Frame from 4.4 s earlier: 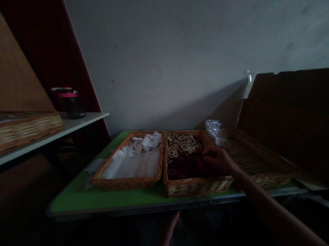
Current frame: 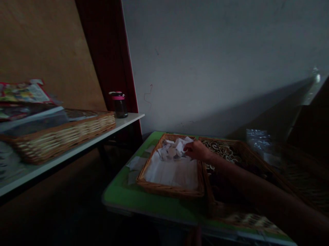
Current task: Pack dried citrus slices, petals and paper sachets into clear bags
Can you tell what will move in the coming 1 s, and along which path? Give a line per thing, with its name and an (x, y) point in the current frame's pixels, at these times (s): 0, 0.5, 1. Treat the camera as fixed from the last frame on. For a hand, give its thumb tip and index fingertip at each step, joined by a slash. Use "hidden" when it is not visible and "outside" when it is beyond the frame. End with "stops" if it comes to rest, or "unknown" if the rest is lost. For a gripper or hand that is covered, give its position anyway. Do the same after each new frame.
white paper sachet: (185, 147) (177, 142) (209, 187)
right hand: (188, 153)/(184, 152) (181, 141)/(181, 142) (211, 187)/(212, 191)

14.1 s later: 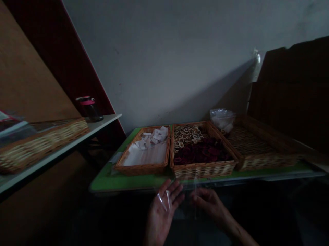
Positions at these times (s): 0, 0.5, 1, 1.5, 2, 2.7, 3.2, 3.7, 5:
empty clear zip bag: (179, 198) (186, 205) (192, 211) (191, 210) (196, 209) (196, 219) (199, 222) (194, 212) hidden
left hand: (159, 191)/(168, 181) (169, 200)/(166, 196) (193, 208)/(191, 205) (185, 205)/(187, 204) (189, 223)/(196, 223) (191, 219)/(194, 218) (199, 227)/(199, 215) (203, 234)/(192, 193) unknown
right hand: (194, 198)/(190, 202) (196, 202)/(202, 212) (194, 217)/(200, 221) (190, 216)/(199, 224) (195, 207)/(205, 218) (204, 238)/(197, 220) (205, 237)/(209, 237) (199, 228)/(199, 225) (207, 150)/(201, 147)

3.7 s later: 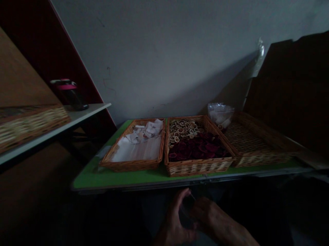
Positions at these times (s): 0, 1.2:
right hand: (192, 227)/(193, 223) (204, 147)/(198, 142)

